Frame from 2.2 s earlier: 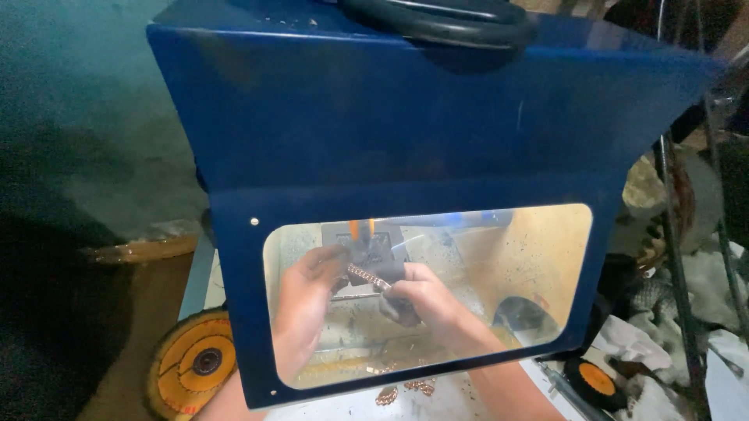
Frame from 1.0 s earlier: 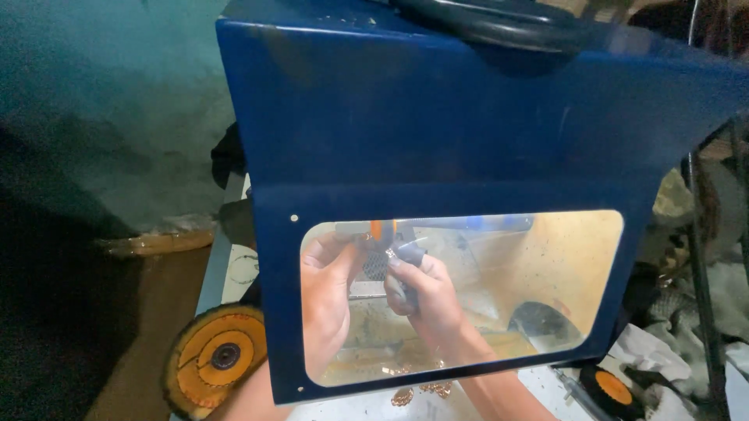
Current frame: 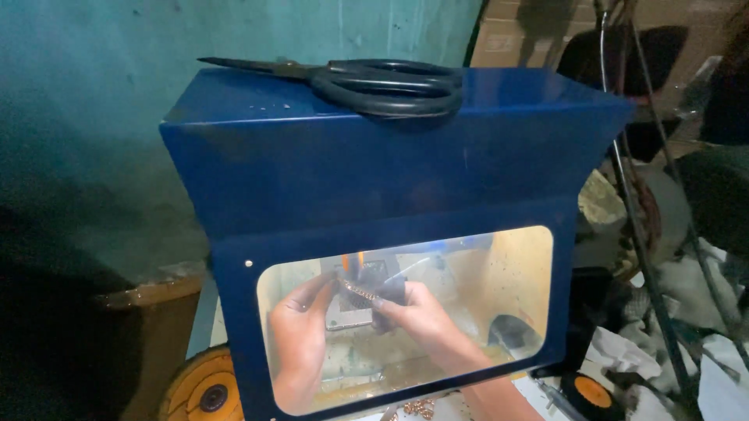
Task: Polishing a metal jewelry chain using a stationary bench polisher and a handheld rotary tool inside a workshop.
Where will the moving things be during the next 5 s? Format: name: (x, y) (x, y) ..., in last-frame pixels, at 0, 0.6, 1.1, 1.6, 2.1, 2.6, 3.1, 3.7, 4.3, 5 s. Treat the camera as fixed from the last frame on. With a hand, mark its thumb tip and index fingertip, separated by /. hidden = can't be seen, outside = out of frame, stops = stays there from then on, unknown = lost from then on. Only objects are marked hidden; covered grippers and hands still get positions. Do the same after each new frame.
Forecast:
rose-gold chain bracelet with plate: (362, 294) (356, 294) (361, 289) (363, 283) (358, 284) (352, 280) (354, 279) (372, 288) (367, 288) (357, 281)
left hand: (337, 277)/(334, 271) (343, 276)/(337, 269) (344, 268)/(340, 265) (340, 270)/(333, 265) (330, 268)/(322, 282) (320, 271)/(314, 283) (322, 271)/(317, 287) (343, 271)/(334, 287) (333, 272)/(327, 290) (322, 272)/(319, 292)
right hand: (371, 300)/(372, 308) (364, 307)/(373, 337) (373, 303)/(360, 297) (367, 297)/(376, 304) (362, 302)/(361, 295) (353, 292)/(348, 294) (355, 295)/(346, 280) (384, 312)/(360, 283) (379, 312)/(361, 290) (363, 300)/(372, 302)

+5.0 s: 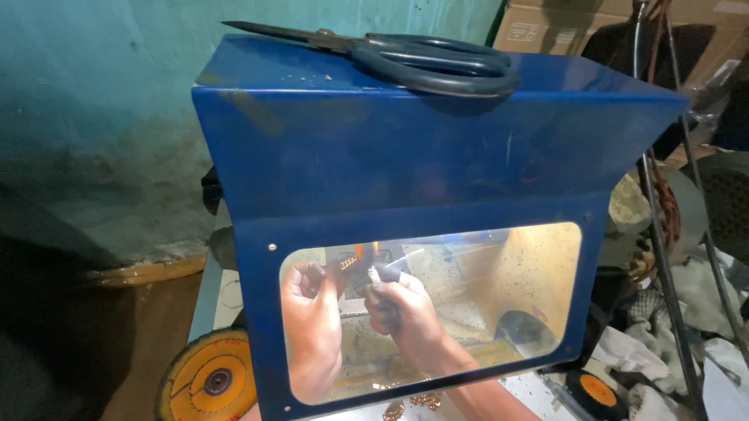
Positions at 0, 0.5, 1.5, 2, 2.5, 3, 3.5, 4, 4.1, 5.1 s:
rose-gold chain bracelet with plate: (367, 268) (382, 278) (364, 271) (384, 294) (382, 295) (376, 283) (376, 284) (373, 268) (372, 268) (377, 287)
left hand: (333, 257)/(328, 277) (354, 262)/(345, 271) (324, 262)/(324, 251) (350, 274)/(348, 262) (351, 273)/(346, 263) (353, 274)/(353, 259) (358, 265)/(352, 256) (347, 258)/(343, 263) (343, 259)/(341, 258) (334, 267)/(332, 250)
right hand: (372, 287)/(381, 289) (393, 303)/(369, 270) (377, 293)/(371, 289) (409, 312)/(374, 310) (406, 315)/(370, 315) (393, 289)/(373, 281) (386, 301)/(368, 288) (377, 280)/(372, 278) (374, 278)/(368, 281) (395, 299)/(382, 284)

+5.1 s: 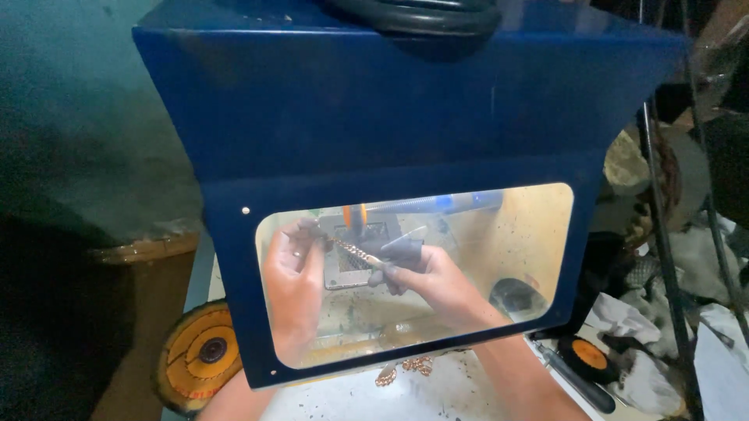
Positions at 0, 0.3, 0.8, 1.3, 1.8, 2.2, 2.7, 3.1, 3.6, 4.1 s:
rose-gold chain bracelet with plate: (365, 257) (360, 270) (374, 265) (362, 246) (359, 248) (360, 244) stops
left hand: (321, 238)/(318, 221) (335, 240)/(324, 221) (343, 241)/(337, 218) (349, 245)/(347, 226) (352, 258)/(358, 229) (343, 254)/(349, 228) (342, 254)/(347, 231) (342, 246)/(348, 230) (343, 244)/(351, 230) (334, 244)/(341, 235)
right hand: (383, 269)/(371, 255) (370, 301)/(351, 275) (382, 286)/(357, 253) (350, 254)/(344, 262) (344, 254)/(344, 270) (353, 249)/(343, 261) (351, 250)/(341, 263) (352, 245)/(344, 258) (352, 244)/(340, 258) (350, 251)/(340, 255)

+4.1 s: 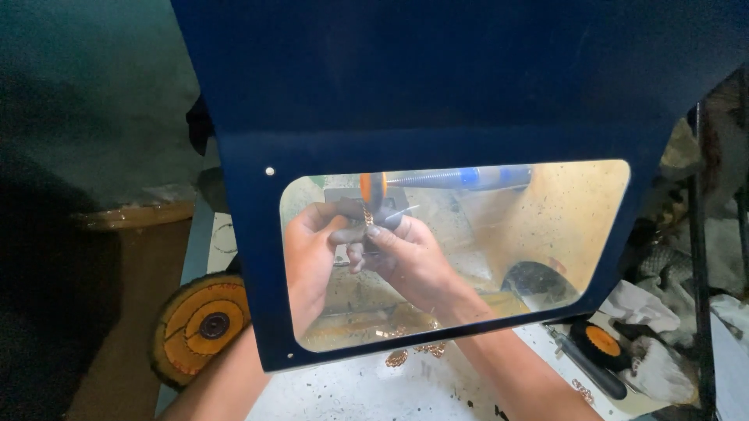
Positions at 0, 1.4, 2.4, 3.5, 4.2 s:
rose-gold chain bracelet with plate: (369, 219) outside outside stops
rose-gold curb link chain: (431, 350) (431, 350) (431, 350) (414, 308) (441, 347)
left hand: (348, 220)/(355, 210) outside outside (428, 333)/(413, 293) (427, 359)/(423, 342)
right hand: (365, 228)/(354, 232) outside/(417, 360) (467, 377)/(462, 314) (436, 291)/(414, 259) (463, 338)/(457, 350)

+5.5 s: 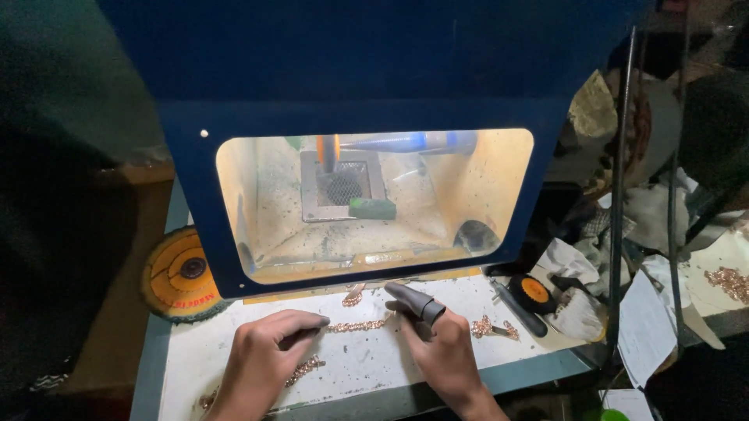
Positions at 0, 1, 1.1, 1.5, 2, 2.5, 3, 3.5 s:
rose-gold curb link chain: (358, 326) (355, 326) (356, 326) (352, 327) (365, 321) (365, 351) (359, 327) (350, 329)
left hand: (318, 346)/(324, 316) (315, 345)/(317, 320) (312, 343)/(317, 319) (330, 349)/(333, 319) (323, 352)/(326, 325) (322, 356)/(326, 331) (305, 356)/(313, 328) (296, 359)/(303, 328)
right hand: (397, 327)/(395, 285) (393, 333)/(389, 289) (392, 333)/(389, 293) (374, 335)/(369, 305) (405, 324)/(406, 293) (404, 322)/(400, 288) (406, 328)/(403, 295) (405, 331)/(405, 300)

